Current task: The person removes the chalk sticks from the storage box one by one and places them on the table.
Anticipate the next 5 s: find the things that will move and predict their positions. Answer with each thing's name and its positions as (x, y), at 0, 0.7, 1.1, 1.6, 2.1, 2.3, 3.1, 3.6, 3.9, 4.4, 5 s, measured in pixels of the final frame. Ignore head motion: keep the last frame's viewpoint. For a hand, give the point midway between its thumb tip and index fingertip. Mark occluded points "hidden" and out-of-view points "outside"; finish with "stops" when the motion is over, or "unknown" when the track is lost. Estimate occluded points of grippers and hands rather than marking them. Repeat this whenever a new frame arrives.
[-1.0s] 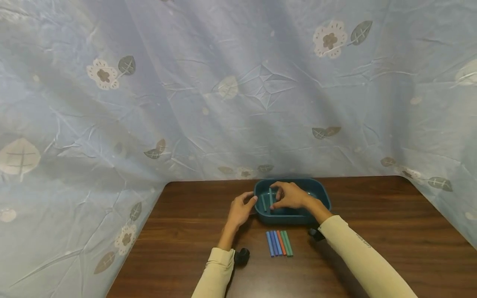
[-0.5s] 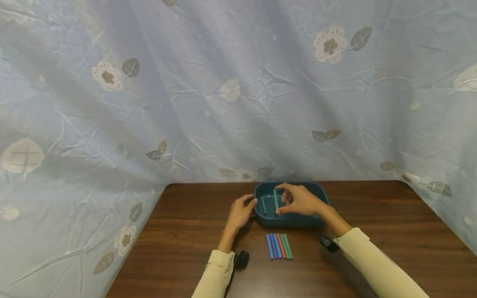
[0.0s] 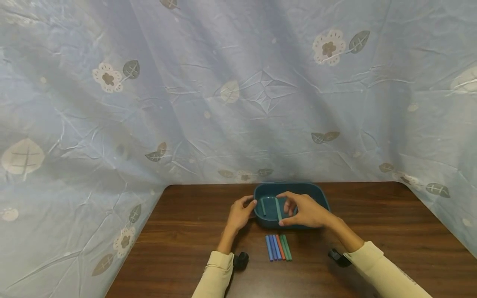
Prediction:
green chalk stick: (279, 209) (286, 224) (288, 236) (291, 245) stops
right hand: (277, 209) (284, 222) (286, 234) (289, 243) (288, 245) (288, 246) (288, 245) (282, 235) (277, 220) (272, 204) (268, 201)

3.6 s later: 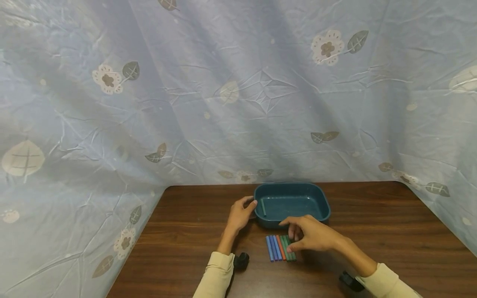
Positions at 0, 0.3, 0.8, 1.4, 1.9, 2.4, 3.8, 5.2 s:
green chalk stick: (263, 208) (263, 208) (263, 208) (263, 208) (263, 208) (263, 208) (267, 204) (280, 208)
right hand: (282, 235) (277, 220) (272, 204) (269, 201) (266, 203) (264, 206) (265, 203) (278, 207)

